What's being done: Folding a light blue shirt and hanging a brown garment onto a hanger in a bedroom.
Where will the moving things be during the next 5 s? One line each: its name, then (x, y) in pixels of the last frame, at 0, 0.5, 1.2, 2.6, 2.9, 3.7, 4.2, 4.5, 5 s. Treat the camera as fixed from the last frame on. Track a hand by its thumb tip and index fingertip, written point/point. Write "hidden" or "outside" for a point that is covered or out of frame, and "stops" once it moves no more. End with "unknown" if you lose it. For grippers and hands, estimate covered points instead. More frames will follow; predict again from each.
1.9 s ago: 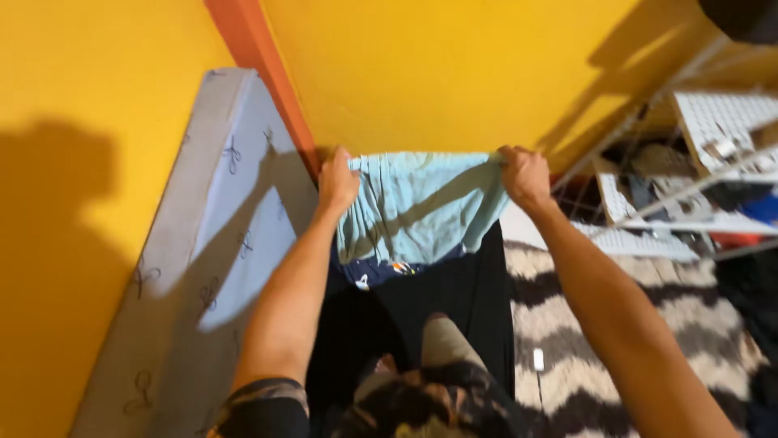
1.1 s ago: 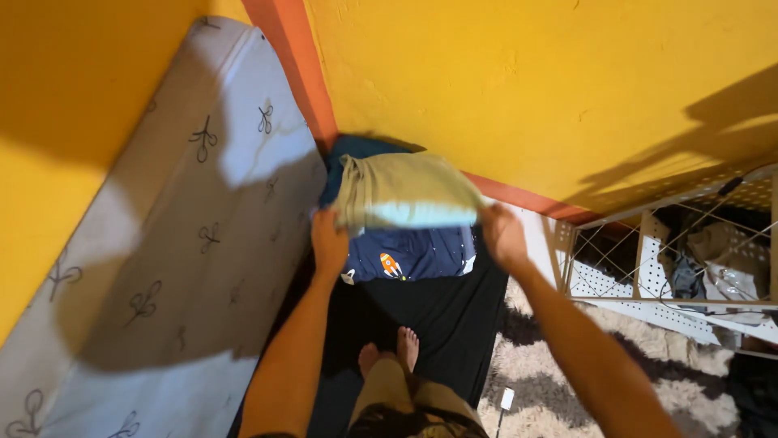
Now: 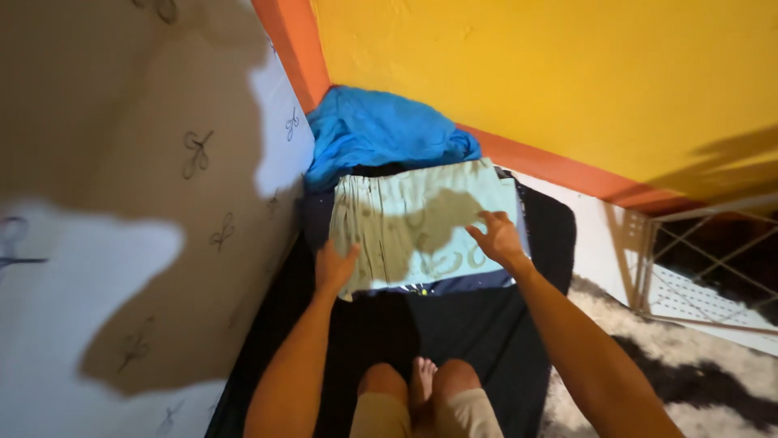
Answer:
light blue patterned cloth: (423, 227) (429, 224) (431, 197) (355, 237) stops
navy space-print pillow: (432, 286) (420, 303) (419, 286) (390, 343) stops
left hand: (357, 246)/(332, 236) (358, 230)/(330, 220) (344, 205)/(323, 179) (385, 229)/(367, 197) (387, 249)/(371, 218) (432, 364)/(424, 313) outside outside outside
right hand: (469, 229)/(479, 211) (495, 233)/(504, 227) (518, 233)/(567, 211) (468, 246)/(490, 214) (478, 284)/(500, 247) (564, 426)/(609, 375) outside outside outside

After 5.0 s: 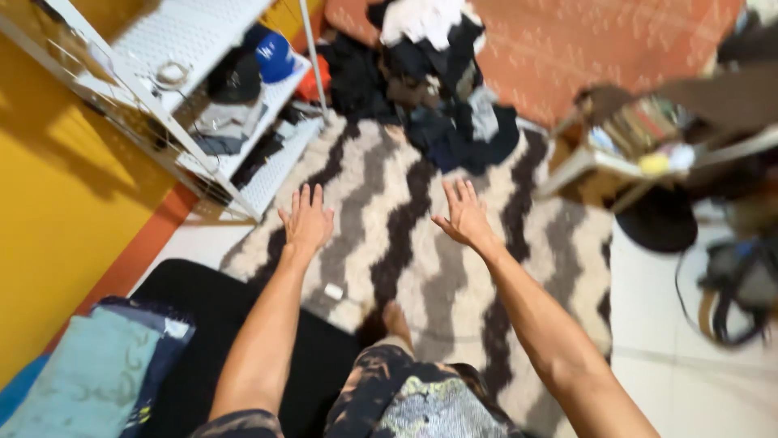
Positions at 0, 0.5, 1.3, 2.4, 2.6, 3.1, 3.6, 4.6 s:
small white and green wrapper: hidden hidden hidden (150, 207) (151, 202) (139, 190) (127, 210) (118, 221)
left hand: (331, 211)/(316, 185) (290, 226)/(263, 209) (171, 246)/(134, 244) (154, 203)/(145, 209) (159, 203)/(161, 206) (130, 192)/(139, 196) (109, 211)/(113, 217) (89, 222)/(89, 225)
right hand: (432, 219)/(444, 180) (377, 191)/(371, 158) (220, 192)/(216, 191) (171, 204)/(158, 192) (162, 205)/(149, 201) (139, 191)/(141, 192) (137, 200)/(135, 203) (139, 230)/(129, 232)

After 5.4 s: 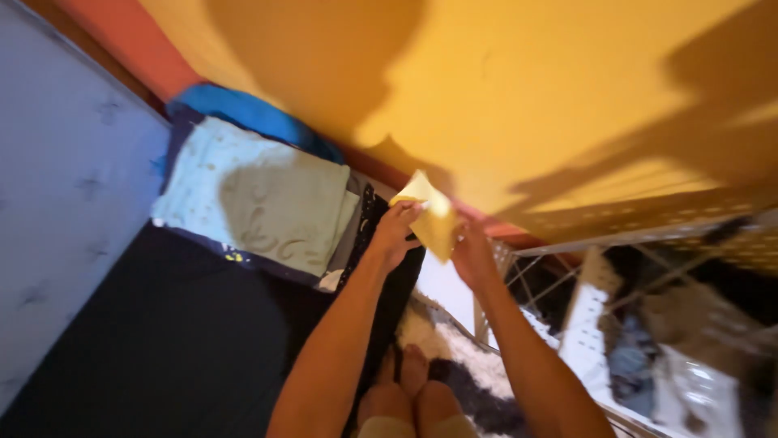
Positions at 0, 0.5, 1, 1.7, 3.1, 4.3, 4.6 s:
yellow notepad paper: (427, 213) (397, 353) outside hidden outside hidden hidden
small white and green wrapper: (422, 204) (368, 272) hidden hidden outside outside outside
left hand: (418, 206)/(421, 206) (364, 273)/(363, 272) outside outside outside outside outside
right hand: (460, 228)/(464, 210) (420, 328)/(420, 293) outside outside outside outside outside

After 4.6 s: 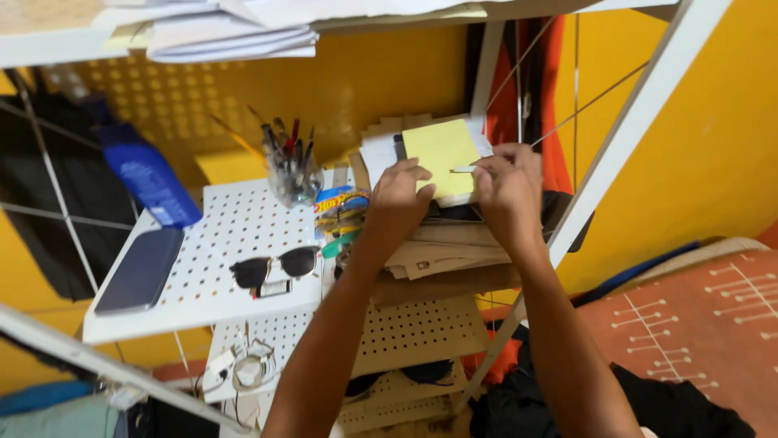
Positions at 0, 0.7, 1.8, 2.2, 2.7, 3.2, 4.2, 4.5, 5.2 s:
yellow notepad paper: (442, 158) (488, 126) hidden hidden hidden hidden hidden hidden hidden
small white and green wrapper: (463, 169) (343, 280) hidden hidden hidden hidden hidden hidden hidden
left hand: (430, 188)/(426, 176) (335, 283)/(330, 278) unknown
right hand: (478, 172)/(479, 167) (343, 275)/(342, 266) unknown

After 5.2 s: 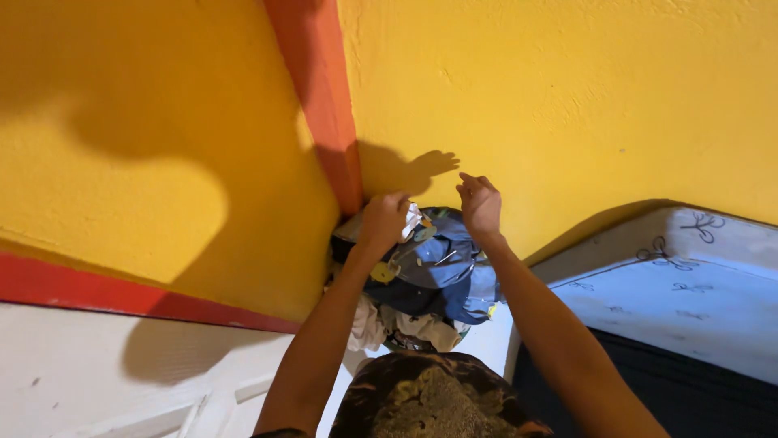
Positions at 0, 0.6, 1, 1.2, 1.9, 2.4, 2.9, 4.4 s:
left hand: (408, 200)/(407, 196) (477, 235)/(478, 197) (558, 348)/(577, 314) (584, 409)/(611, 377) outside outside outside outside
right hand: (460, 187)/(462, 175) (525, 256)/(557, 225) (595, 388)/(658, 397) outside outside outside outside unknown

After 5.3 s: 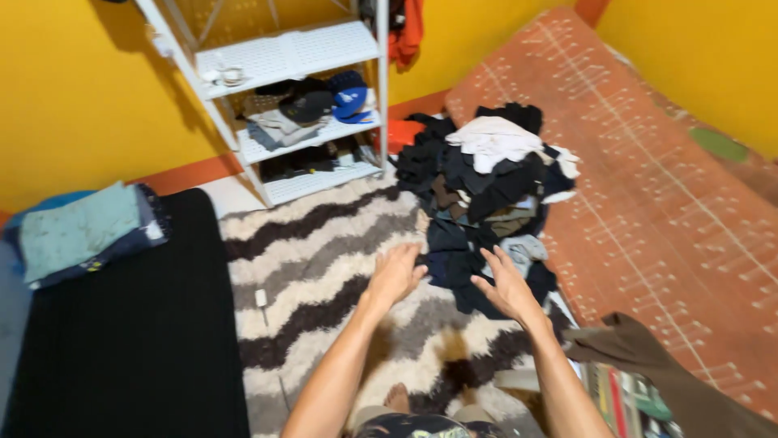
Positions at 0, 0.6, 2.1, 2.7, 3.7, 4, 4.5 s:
left hand: (424, 270)/(419, 245) (355, 195)/(350, 177) (386, 132)/(393, 113) (443, 179)/(459, 166) (534, 247)/(547, 244) (571, 268)/(583, 268) (648, 289)/(660, 289)
right hand: (473, 278)/(484, 248) (398, 187)/(400, 160) (432, 165)/(459, 147) (477, 218)/(509, 209) (552, 295)/(580, 295) (572, 321)/(594, 323) (636, 347)/(646, 351)

